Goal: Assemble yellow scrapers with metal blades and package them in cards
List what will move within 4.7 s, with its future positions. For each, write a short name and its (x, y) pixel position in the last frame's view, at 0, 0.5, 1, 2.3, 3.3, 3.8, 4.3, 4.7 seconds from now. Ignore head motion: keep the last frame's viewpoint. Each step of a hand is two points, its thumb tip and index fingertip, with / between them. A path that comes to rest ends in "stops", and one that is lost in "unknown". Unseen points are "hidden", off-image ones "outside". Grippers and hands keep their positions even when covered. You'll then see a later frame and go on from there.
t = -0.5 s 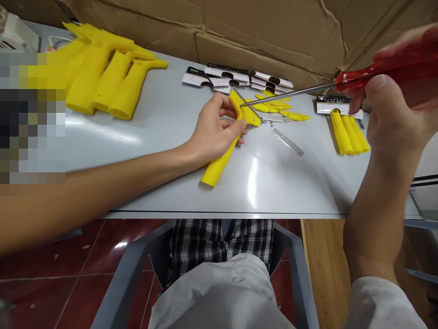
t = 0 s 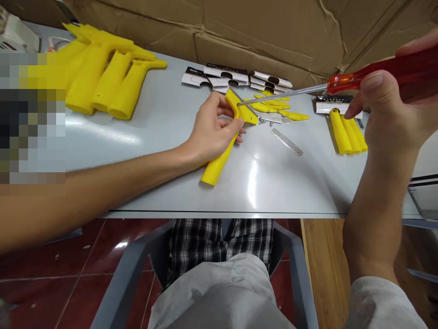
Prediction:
red-handled screwdriver: hidden (361, 77) (314, 93) (306, 107) (304, 114) (307, 113) stops
left hand: (254, 120)/(235, 110) (255, 123)/(243, 113) (250, 124)/(244, 114) stops

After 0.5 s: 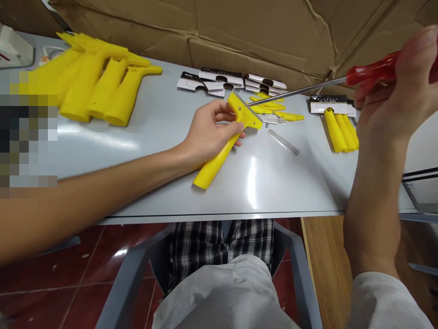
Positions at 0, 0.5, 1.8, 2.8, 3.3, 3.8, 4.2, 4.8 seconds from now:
red-handled screwdriver: (350, 78) (307, 94) (300, 108) (299, 114) stops
right hand: (416, 56)/(409, 35) (326, 77)/(327, 96) (301, 116)/(315, 119) (300, 121)/(298, 112) (299, 120)/(298, 113) (298, 118)/(299, 113) (292, 113)/(290, 112) (290, 115)/(286, 116)

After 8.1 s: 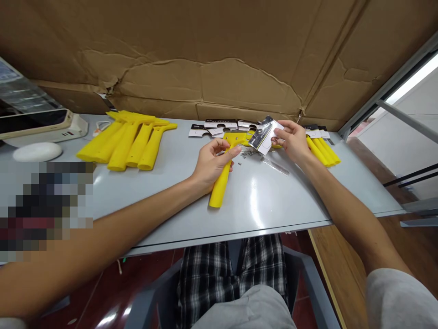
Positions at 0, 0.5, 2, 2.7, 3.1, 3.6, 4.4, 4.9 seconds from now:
yellow scraper with metal blade: (227, 167) (228, 161) (217, 159) (227, 175) (241, 150) (248, 138) (274, 119) (273, 125)
black and white packaging card: (266, 136) (263, 138) (248, 146) (253, 179) (257, 155) stops
left hand: (243, 149)/(227, 149) (240, 158)/(235, 146) (235, 136)/(227, 136) (256, 172)/(247, 159) (232, 134)/(227, 139) (243, 155)/(239, 150) (241, 159)/(238, 139) (240, 161)/(234, 145)
right hand: (272, 129)/(277, 125) (271, 132)/(276, 126) (253, 157)/(251, 158) (242, 156)/(244, 156) (258, 132)/(260, 134) (264, 127)/(263, 129) (297, 111)/(295, 117) (294, 112)/(295, 121)

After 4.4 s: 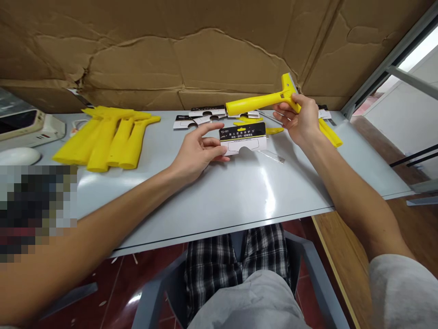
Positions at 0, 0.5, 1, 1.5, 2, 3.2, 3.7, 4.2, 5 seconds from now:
yellow scraper with metal blade: (266, 101) (266, 107) (266, 107) (264, 107) (264, 109) (265, 109) (255, 123) (241, 131) (241, 133)
black and white packaging card: (243, 139) (241, 140) (243, 150) (244, 147) (243, 144) (235, 145) (232, 146) (221, 146) (230, 158)
left hand: (229, 149)/(226, 126) (229, 151)/(221, 133) (229, 151)/(226, 137) (229, 155)/(231, 139) (227, 152)/(229, 134) (217, 131)/(216, 133) (215, 130)/(210, 124) (211, 122)/(200, 119) (226, 139)/(228, 124)
right hand: (291, 88)/(290, 96) (288, 90)/(289, 100) (290, 96)/(289, 100) (288, 92)/(290, 100) (288, 94)/(288, 100) (289, 92)/(289, 98) (270, 101)/(274, 108) (258, 112)/(262, 116) (257, 105)/(263, 114)

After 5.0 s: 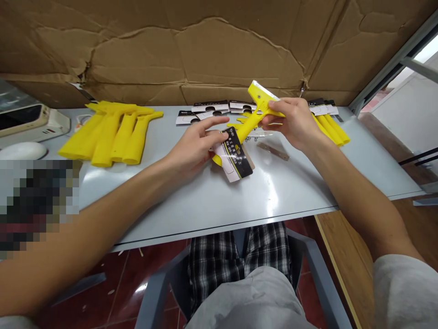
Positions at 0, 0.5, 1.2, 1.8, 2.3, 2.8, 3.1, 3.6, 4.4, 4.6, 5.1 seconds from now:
yellow scraper with metal blade: (245, 129) (237, 133) (233, 158) (240, 161) (234, 164) (226, 169) (240, 163) (237, 153) (246, 176) stops
black and white packaging card: (233, 154) (229, 143) (237, 145) (241, 147) (239, 149) (230, 140) (238, 134) (224, 118) (239, 149) (238, 149) (236, 152)
left hand: (229, 135)/(232, 120) (222, 127)/(219, 117) (225, 137)/(226, 117) (226, 139)/(227, 116) (229, 138)/(221, 113) (223, 126)/(211, 116) (228, 123)/(225, 137) (214, 108)/(210, 122) (229, 145)/(221, 151) (227, 146)/(227, 142) (223, 145)/(224, 146)
right hand: (262, 99)/(268, 109) (249, 113)/(254, 115) (244, 136)/(249, 120) (243, 131)/(249, 116) (239, 133)/(248, 120) (236, 132)/(237, 126) (244, 124)/(247, 116) (234, 159)/(235, 134) (251, 139)/(251, 141) (251, 138)/(252, 142) (246, 160)/(247, 150)

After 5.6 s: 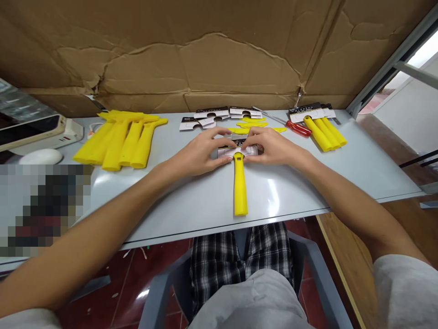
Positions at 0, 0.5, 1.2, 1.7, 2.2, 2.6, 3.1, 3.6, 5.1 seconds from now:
yellow scraper with metal blade: (240, 174) (240, 172) (241, 171) (241, 171) (241, 171) (284, 150) (322, 128) hidden (325, 128)
black and white packaging card: (237, 150) (236, 145) (238, 146) (238, 146) (232, 147) (275, 124) (314, 111) hidden (311, 109)
left hand: (233, 159)/(236, 149) (232, 156)/(236, 148) (225, 186)/(220, 164) (223, 183)/(219, 163) (223, 184)/(219, 164) (221, 184)/(218, 165) (221, 185)/(219, 167) (222, 163)/(222, 152) (137, 118)/(122, 100)
right hand: (243, 160)/(240, 151) (235, 183)/(233, 177) (251, 180)/(256, 157) (252, 173)/(257, 156) (233, 161)/(234, 151) (278, 139)/(274, 130) (316, 120)/(317, 112) (281, 116)/(280, 112) (261, 126)/(265, 132)

